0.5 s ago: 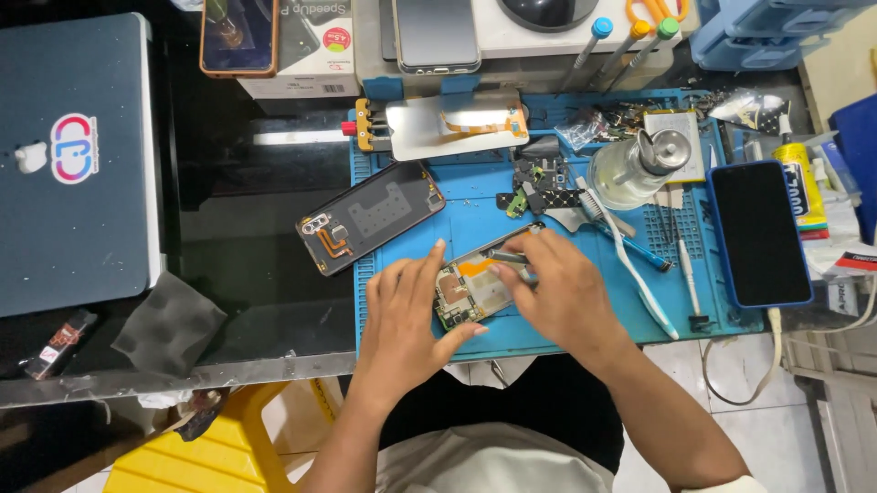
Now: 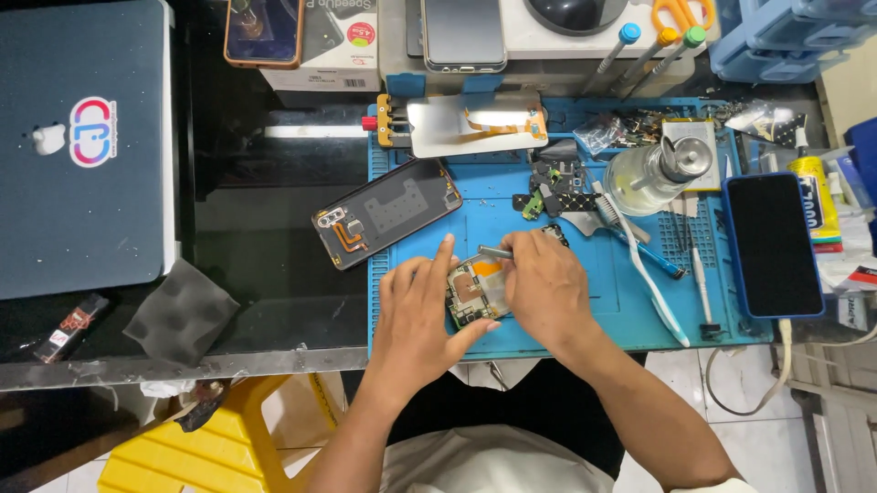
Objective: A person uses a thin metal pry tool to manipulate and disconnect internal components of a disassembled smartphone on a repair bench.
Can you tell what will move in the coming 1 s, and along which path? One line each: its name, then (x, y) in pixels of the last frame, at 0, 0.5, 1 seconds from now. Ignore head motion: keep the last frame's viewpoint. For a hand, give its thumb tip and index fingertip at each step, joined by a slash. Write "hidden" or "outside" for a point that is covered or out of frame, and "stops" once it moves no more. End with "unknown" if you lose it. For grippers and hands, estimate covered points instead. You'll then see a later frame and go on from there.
thin metal pry tool: (499, 253) (500, 253) (534, 245)
right hand: (509, 255)/(509, 253) (513, 255)/(512, 253) (547, 252)/(539, 233)

